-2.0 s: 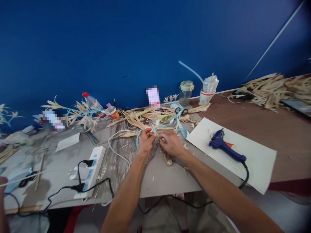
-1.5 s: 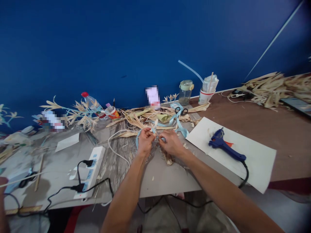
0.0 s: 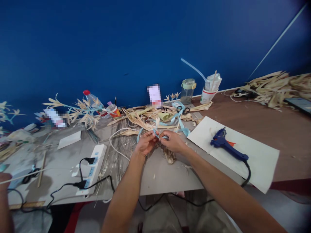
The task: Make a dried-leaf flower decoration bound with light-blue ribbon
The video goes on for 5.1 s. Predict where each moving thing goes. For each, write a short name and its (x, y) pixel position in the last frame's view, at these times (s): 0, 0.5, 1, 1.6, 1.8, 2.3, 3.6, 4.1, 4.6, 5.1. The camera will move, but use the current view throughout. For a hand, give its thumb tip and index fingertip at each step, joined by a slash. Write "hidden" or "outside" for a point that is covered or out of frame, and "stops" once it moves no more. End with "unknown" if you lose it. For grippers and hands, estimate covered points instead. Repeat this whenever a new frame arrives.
left hand: (157, 134)/(155, 134) (158, 135)/(157, 134) (160, 134)/(156, 134) (164, 136)/(162, 136) (165, 137)/(163, 136) (161, 135)/(159, 135) (157, 132)/(154, 133) (157, 130)/(154, 134) (154, 129)/(153, 132) (156, 134)/(156, 132)
right hand: (161, 139)/(160, 140) (161, 139)/(160, 141) (162, 137)/(160, 137) (160, 134)/(162, 131) (159, 133)/(162, 123) (161, 133)/(162, 124) (160, 138)/(160, 138) (160, 138)/(157, 137) stops

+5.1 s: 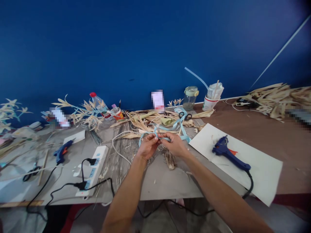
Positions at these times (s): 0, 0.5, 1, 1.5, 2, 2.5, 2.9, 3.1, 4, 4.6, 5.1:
dried-leaf flower stem wrapped in light-blue ribbon: (155, 132) (151, 131) (142, 128) (133, 127) (134, 128) (146, 128) (156, 131) (156, 131) stops
light-blue ribbon: (165, 138) (164, 140) (159, 134) (163, 128) (165, 138) (165, 141) (166, 143) (165, 145) (164, 141) (163, 141) (159, 142)
left hand: (159, 138)/(159, 136) (157, 134)/(156, 135) (147, 130)/(145, 134) (138, 128)/(135, 131) (138, 128)/(135, 131) (151, 132)/(147, 135) (161, 136)/(157, 138) (160, 136)/(157, 138) (159, 135)/(158, 137) (160, 135)/(159, 134) (157, 133)/(154, 135)
right hand: (162, 140)/(159, 140) (161, 140)/(160, 141) (168, 135)/(168, 137) (183, 127)/(181, 124) (183, 126)/(180, 123) (179, 130)/(175, 128) (164, 132)/(160, 137) (160, 138)/(161, 142) (161, 140)/(161, 141) (163, 141)/(164, 144) (160, 143)/(163, 145)

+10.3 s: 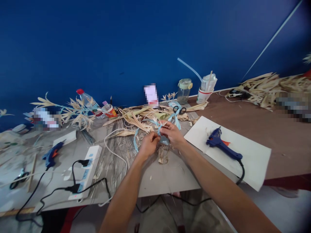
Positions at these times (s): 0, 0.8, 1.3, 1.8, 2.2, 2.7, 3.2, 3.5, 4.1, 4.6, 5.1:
dried-leaf flower stem wrapped in light-blue ribbon: (155, 129) (155, 130) (147, 129) (139, 128) (142, 128) (146, 129) (146, 129) (146, 129) (146, 129) (144, 128) (143, 128)
light-blue ribbon: (164, 138) (162, 138) (161, 134) (161, 131) (160, 132) (160, 135) (160, 137) (160, 136) (159, 139) (161, 133) (158, 135)
short wide strip of dried leaf: hidden hidden hidden hidden hidden hidden (166, 114) (158, 124) (158, 135) hidden hidden
left hand: (159, 138)/(158, 140) (160, 139)/(158, 140) (151, 133)/(148, 136) (143, 129)/(140, 132) (147, 131)/(143, 134) (150, 133)/(147, 136) (150, 134)/(147, 136) (149, 134)/(147, 136) (150, 134)/(147, 136) (148, 132)/(145, 135) (148, 132)/(144, 135)
right hand: (159, 130)/(158, 124) (159, 130)/(158, 130) (169, 123)/(167, 118) (179, 119)/(178, 115) (168, 127)/(165, 127) (169, 125)/(167, 125) (171, 119)/(170, 117) (166, 124)/(165, 122) (166, 132)/(163, 130) (178, 117)/(179, 111) (168, 124)/(163, 119)

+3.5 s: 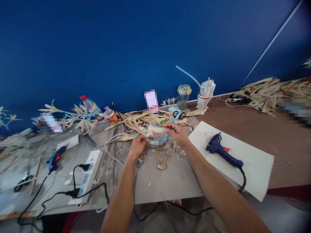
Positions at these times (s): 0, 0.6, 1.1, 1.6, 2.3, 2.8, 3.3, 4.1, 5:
light-blue ribbon: (159, 141) (159, 144) (161, 139) (157, 141) (160, 142) (161, 141) (160, 142) (160, 142) (169, 133)
short wide strip of dried leaf: (158, 129) (157, 141) hidden hidden hidden hidden hidden hidden hidden
small dried-leaf flower sprig: (171, 102) (171, 102) (171, 102) (171, 102) (171, 102) (171, 102) (170, 102) (167, 95) (160, 131)
right hand: (165, 130)/(164, 127) (165, 137)/(162, 135) (177, 123)/(178, 117) (167, 130)/(163, 125) (174, 124)/(172, 121) (171, 110)/(169, 110) (169, 110)/(169, 108) (165, 102)/(165, 104) (154, 139)/(155, 141)

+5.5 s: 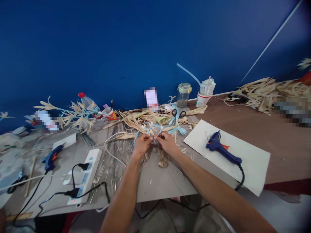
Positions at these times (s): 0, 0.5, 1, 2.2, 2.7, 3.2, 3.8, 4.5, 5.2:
light-blue ribbon: (171, 131) (172, 131) (172, 131) (163, 135) (163, 134) (163, 131) (164, 130) stops
dark blue hot glue gun: hidden hidden hidden (220, 145) (235, 128) (171, 143) (168, 146) stops
right hand: (155, 137)/(157, 139) (156, 136)/(158, 138) (156, 136)/(157, 137) (221, 151)/(222, 145) (234, 134)/(227, 133) (165, 149)/(167, 150) (162, 151)/(164, 151) stops

